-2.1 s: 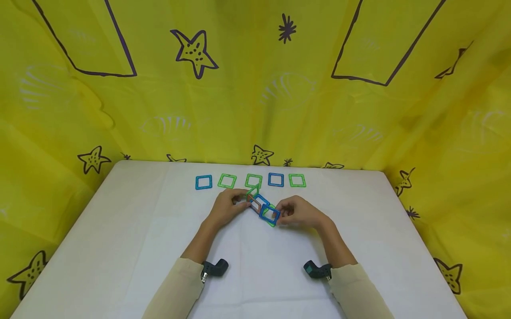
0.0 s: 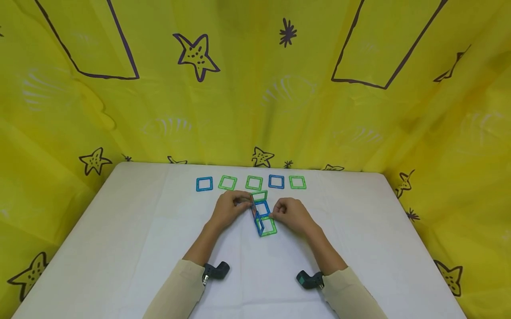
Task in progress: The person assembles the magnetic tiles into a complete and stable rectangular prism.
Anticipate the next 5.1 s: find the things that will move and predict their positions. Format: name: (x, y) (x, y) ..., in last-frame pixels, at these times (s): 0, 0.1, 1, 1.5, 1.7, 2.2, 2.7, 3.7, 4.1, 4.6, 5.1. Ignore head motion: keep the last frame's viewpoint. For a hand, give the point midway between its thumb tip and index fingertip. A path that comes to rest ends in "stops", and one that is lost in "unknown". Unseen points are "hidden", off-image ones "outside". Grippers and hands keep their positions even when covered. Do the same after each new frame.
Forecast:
green square magnetic tile: (297, 183) (297, 183) (297, 183) (297, 183) (297, 182) (298, 185) (299, 188) (298, 189) (293, 189) (280, 194) (275, 198)
right hand: (276, 216) (276, 216) (298, 191) (304, 181) (304, 181) (305, 186) (306, 189) (304, 194) (298, 196) (286, 203) (279, 208)

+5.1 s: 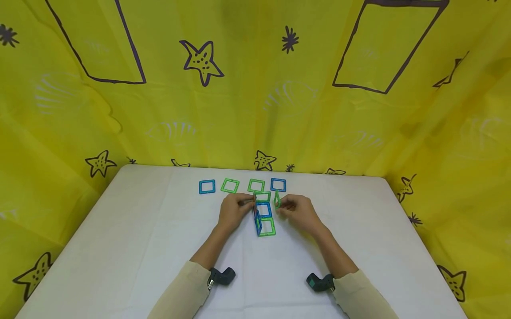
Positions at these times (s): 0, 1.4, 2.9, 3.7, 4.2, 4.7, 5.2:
right hand: (281, 210) (276, 215) (280, 214) (289, 197) (290, 188) (292, 181) (289, 184)

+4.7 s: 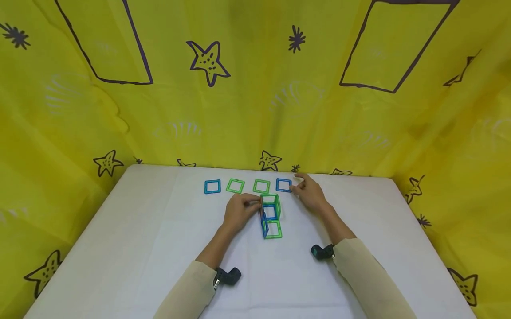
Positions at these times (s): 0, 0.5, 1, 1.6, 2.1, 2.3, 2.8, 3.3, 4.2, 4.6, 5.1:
blue square magnetic tile: (284, 185) (284, 185) (288, 186) (290, 191) (292, 196) (294, 200) (293, 212) (287, 222) (282, 223) stops
right hand: (297, 181) (294, 184) (298, 188) (300, 194) (299, 202) (299, 207) (298, 221) (293, 233) (287, 234) stops

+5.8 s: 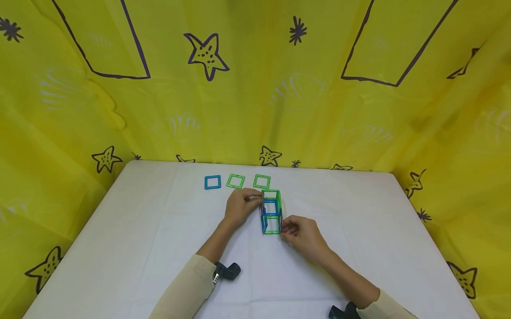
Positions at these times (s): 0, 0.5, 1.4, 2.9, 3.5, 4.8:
green square magnetic tile: (279, 201) (280, 202) (280, 203) (277, 223) stops
blue square magnetic tile: (281, 221) (280, 221) (278, 223) (259, 216) stops
blue square magnetic tile: (212, 182) (212, 182) (212, 182) (213, 187) (215, 183) (242, 203)
left hand: (266, 197) (266, 198) (256, 193) (218, 185) (219, 182) (247, 203)
right hand: (285, 233) (284, 234) (288, 202) (295, 225) (293, 222) (293, 219)

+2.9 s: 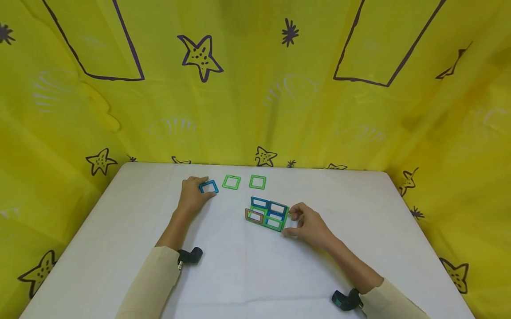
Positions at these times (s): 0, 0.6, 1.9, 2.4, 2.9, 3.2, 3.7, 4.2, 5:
blue square magnetic tile: (208, 188) (211, 184) (238, 203) (243, 206) stops
left hand: (214, 186) (215, 183) (242, 203) (248, 206) (250, 207) (251, 207) (252, 209) stops

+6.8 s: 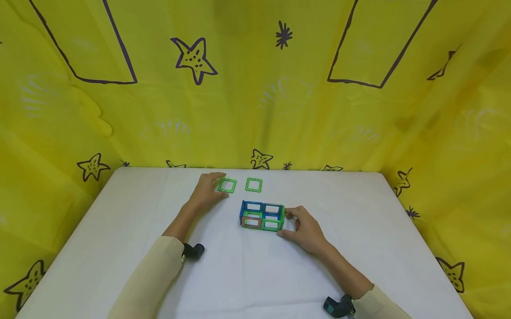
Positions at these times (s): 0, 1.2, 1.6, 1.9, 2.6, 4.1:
green square magnetic tile: (227, 185) (228, 187) (230, 188) (233, 190) (244, 196) (252, 209)
left hand: (230, 184) (230, 188) (233, 189) (237, 190) (248, 197) (256, 209)

